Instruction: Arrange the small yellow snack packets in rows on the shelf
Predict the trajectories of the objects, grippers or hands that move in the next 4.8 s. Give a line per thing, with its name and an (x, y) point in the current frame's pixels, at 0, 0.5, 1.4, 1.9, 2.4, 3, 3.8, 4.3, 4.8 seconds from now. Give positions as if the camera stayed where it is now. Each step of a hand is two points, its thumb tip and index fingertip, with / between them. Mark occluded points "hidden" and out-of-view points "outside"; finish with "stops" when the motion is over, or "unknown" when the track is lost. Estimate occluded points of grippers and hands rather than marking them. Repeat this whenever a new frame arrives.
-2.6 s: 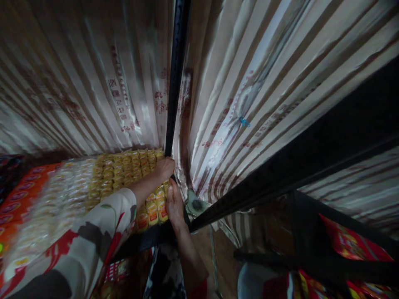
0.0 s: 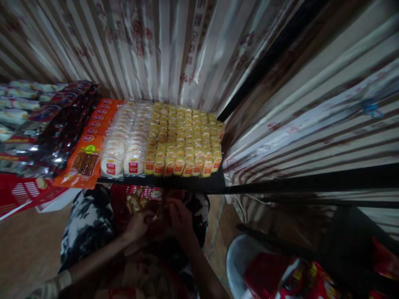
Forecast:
small yellow snack packet: hidden hidden (150, 204) (162, 209) (185, 206) (191, 201) (225, 138) (229, 131) (231, 132)

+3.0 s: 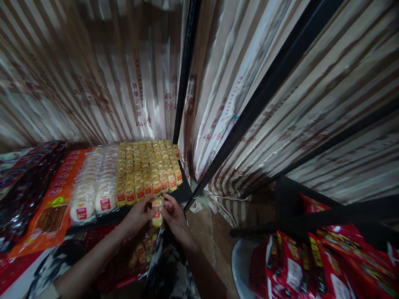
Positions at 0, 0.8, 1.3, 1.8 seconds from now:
small yellow snack packet: (157, 211) (173, 155) (178, 150) (181, 150)
left hand: (158, 209)/(157, 199) (172, 154)/(170, 148) (180, 152)/(180, 147) (180, 153)/(183, 150)
right hand: (160, 208)/(162, 196) (179, 173)/(181, 167) (179, 174)/(179, 167) (183, 169)/(182, 165)

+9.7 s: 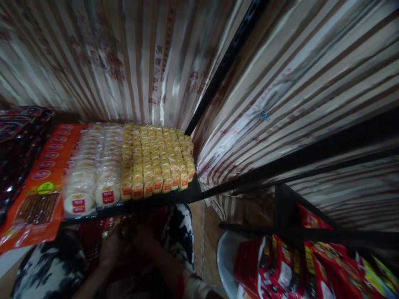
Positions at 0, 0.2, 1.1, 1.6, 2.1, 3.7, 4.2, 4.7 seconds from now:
small yellow snack packet: hidden hidden (166, 214) (173, 201) (182, 197) (193, 150) stops

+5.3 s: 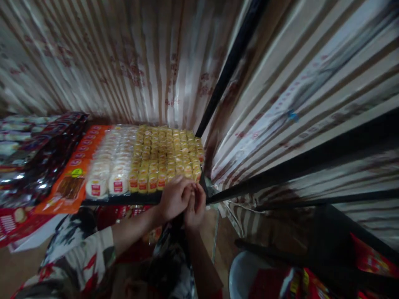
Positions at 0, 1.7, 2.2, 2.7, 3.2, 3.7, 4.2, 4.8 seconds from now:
small yellow snack packet: hidden hidden hidden (158, 216) (170, 202) (194, 162) (204, 156) (202, 159)
right hand: (193, 194)/(196, 184) (136, 212)/(132, 219) (142, 212)/(142, 211) (167, 208)/(160, 212) (185, 204)/(179, 201) (197, 178)/(205, 170) (195, 178)/(200, 170) (206, 175)/(207, 168)

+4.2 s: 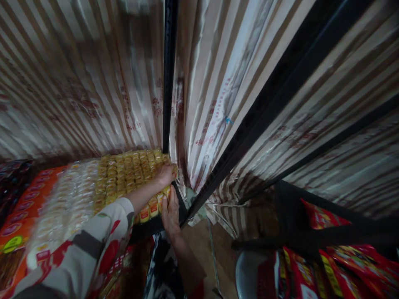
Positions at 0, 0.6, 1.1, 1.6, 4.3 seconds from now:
left hand: (174, 173)/(177, 167) (174, 175)/(175, 175) (175, 172)/(175, 172) (171, 204)/(179, 200) (117, 285)/(120, 276)
right hand: (166, 197)/(171, 186) (176, 190)/(177, 181) (176, 185)/(172, 178) (176, 187)/(173, 180) (120, 275)/(126, 260)

